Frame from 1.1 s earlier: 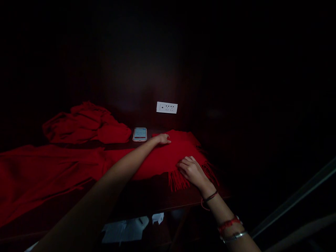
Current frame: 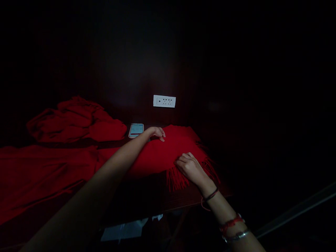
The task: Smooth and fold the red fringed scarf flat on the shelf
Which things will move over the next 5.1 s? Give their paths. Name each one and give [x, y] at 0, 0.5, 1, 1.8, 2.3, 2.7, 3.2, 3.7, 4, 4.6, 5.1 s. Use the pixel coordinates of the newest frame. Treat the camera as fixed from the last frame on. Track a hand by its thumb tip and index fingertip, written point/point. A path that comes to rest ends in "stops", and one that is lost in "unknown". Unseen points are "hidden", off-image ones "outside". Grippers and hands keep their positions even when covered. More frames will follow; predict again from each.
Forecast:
long red fringed scarf: [105, 160] [100, 161] [96, 161] [91, 159] [90, 159] [91, 156] [90, 157] [87, 156] [84, 155] [82, 157] [81, 157]
left hand: [163, 142]/[165, 140] [162, 142]/[162, 140] [161, 141]/[161, 139] [153, 141]/[156, 139] [152, 143]/[155, 139] [150, 142]/[153, 139] [150, 144]/[151, 138] [144, 147]/[148, 140] [144, 146]/[148, 141] [140, 148]/[143, 140] [138, 149]/[142, 142]
right hand: [176, 165]/[175, 166] [173, 167]/[170, 163] [173, 166]/[171, 164] [163, 170]/[160, 169] [174, 170]/[168, 172] [163, 169]/[159, 167] [160, 169]/[161, 169] [157, 170]/[158, 172] [154, 174]/[151, 168] [149, 175]/[149, 172] [146, 173]/[147, 172]

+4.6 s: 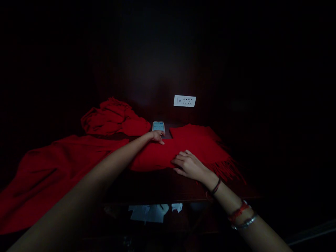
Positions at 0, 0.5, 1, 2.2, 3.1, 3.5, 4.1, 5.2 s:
long red fringed scarf: [120, 147] [119, 147] [119, 147] [124, 156] [126, 156] [126, 156] [120, 153] [130, 154]
left hand: [162, 143]/[164, 137] [160, 144]/[164, 138] [159, 144]/[162, 139] [152, 145]/[154, 143] [149, 145]/[152, 142] [150, 143]/[150, 140] [162, 162]/[167, 153] unknown
right hand: [174, 168]/[174, 165] [172, 166]/[171, 165] [169, 165]/[170, 166] [164, 165]/[165, 166] [157, 167]/[157, 168] [153, 170]/[154, 168] [185, 164]/[180, 157] [196, 159]/[192, 153]

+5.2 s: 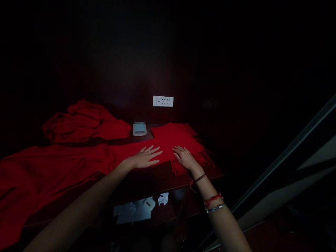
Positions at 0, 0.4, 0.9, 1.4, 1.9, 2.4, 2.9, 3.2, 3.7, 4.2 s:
long red fringed scarf: [109, 158] [110, 158] [106, 157] [101, 156] [99, 155] [99, 155] [104, 153] [112, 152] [133, 155] [133, 155]
right hand: [175, 153]/[172, 149] [176, 153]/[171, 151] [167, 159]/[162, 153] [157, 164]/[156, 164] [149, 164]/[146, 163] [150, 161]/[148, 161] [167, 150]/[162, 147] [191, 139]/[183, 135] [205, 147]/[198, 144] [205, 148]/[199, 146]

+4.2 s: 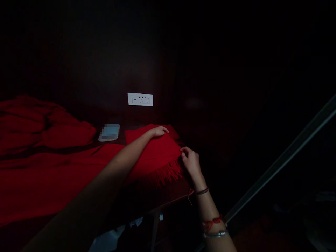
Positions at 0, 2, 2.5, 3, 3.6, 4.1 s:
long red fringed scarf: [90, 168] [73, 166] [78, 162] [91, 163] [87, 164] [80, 171]
left hand: [163, 133]/[168, 133] [15, 174]/[21, 160] outside [91, 151]/[92, 142] [26, 149]/[43, 141] [114, 177]/[130, 164]
right hand: [184, 154]/[179, 151] [168, 161]/[164, 157] [169, 162]/[165, 161] [164, 161]/[156, 157] [162, 162]/[156, 157] [160, 165]/[154, 161]

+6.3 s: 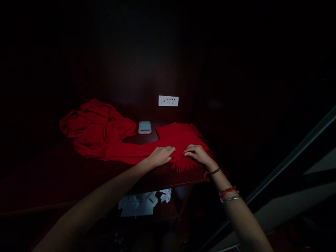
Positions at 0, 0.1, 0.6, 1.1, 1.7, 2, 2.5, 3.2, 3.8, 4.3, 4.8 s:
left hand: [171, 157]/[174, 152] [170, 155]/[173, 152] [120, 144]/[127, 144] [154, 165]/[159, 154] [172, 153]/[175, 150] [148, 155]/[152, 151] [141, 154]/[147, 153] [93, 156]/[103, 135] [141, 151]/[145, 148] [137, 152]/[142, 151] [156, 167]/[163, 158]

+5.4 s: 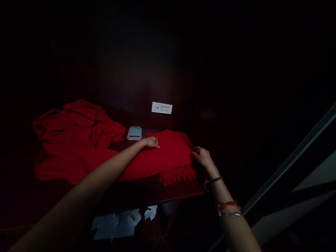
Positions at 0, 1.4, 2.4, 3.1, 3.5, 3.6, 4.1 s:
long red fringed scarf: [123, 162] [117, 157] stops
left hand: [160, 147]/[158, 146] [156, 167]/[159, 149] [169, 164]/[172, 159] [167, 159]/[169, 160] [167, 160]/[170, 161] [169, 160]/[170, 160] [170, 162]/[172, 161]
right hand: [193, 151]/[192, 149] [178, 152]/[178, 146] [182, 162]/[179, 159] [182, 160]/[178, 159] [188, 159]/[184, 157] [189, 159]/[185, 158] [189, 160]/[186, 159]

